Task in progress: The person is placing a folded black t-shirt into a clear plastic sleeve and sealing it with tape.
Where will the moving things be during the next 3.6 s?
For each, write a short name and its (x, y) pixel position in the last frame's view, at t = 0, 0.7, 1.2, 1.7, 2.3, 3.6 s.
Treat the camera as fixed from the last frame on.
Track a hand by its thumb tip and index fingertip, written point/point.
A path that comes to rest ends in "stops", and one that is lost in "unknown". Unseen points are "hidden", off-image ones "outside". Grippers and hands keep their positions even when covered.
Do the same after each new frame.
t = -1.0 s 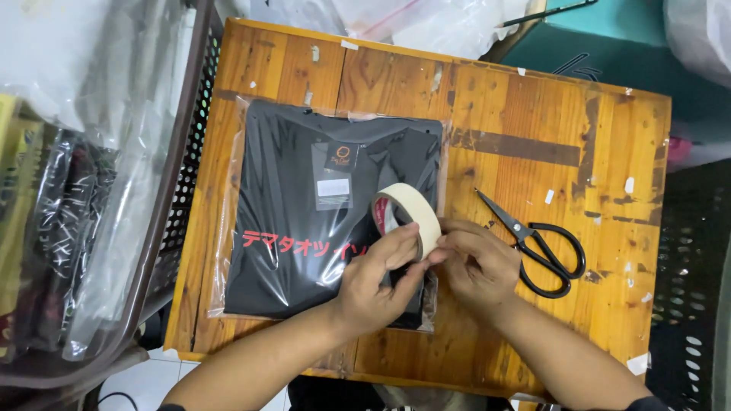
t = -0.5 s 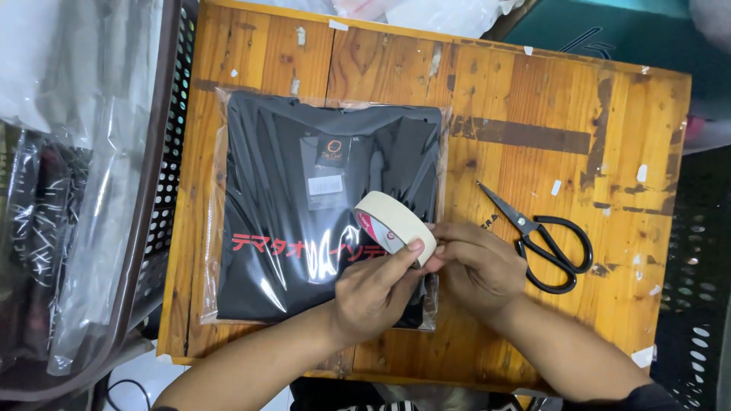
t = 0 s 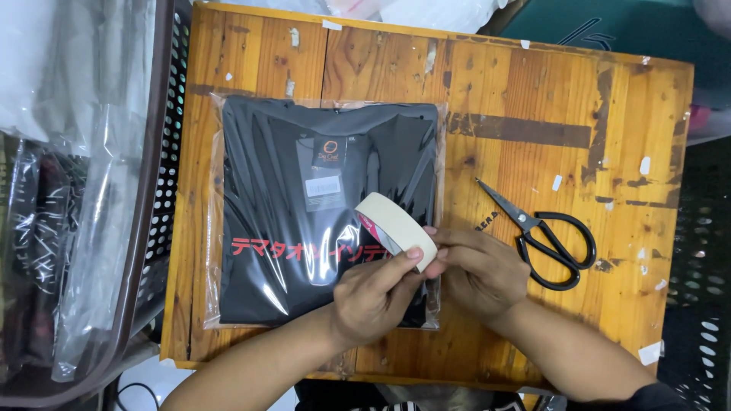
roll of cream masking tape: (396, 231) (399, 220) (397, 215) (403, 222) (412, 239) (400, 270)
left hand: (425, 271)/(414, 252) (421, 261)/(404, 237) (419, 250)/(405, 219) (424, 257)/(401, 205) (436, 266)/(420, 224) (396, 249)/(404, 237)
right hand: (428, 261)/(440, 254) (434, 252)/(435, 245) (437, 234)/(434, 248) (419, 248)/(431, 233) (425, 251)/(426, 263) (539, 257)/(529, 207)

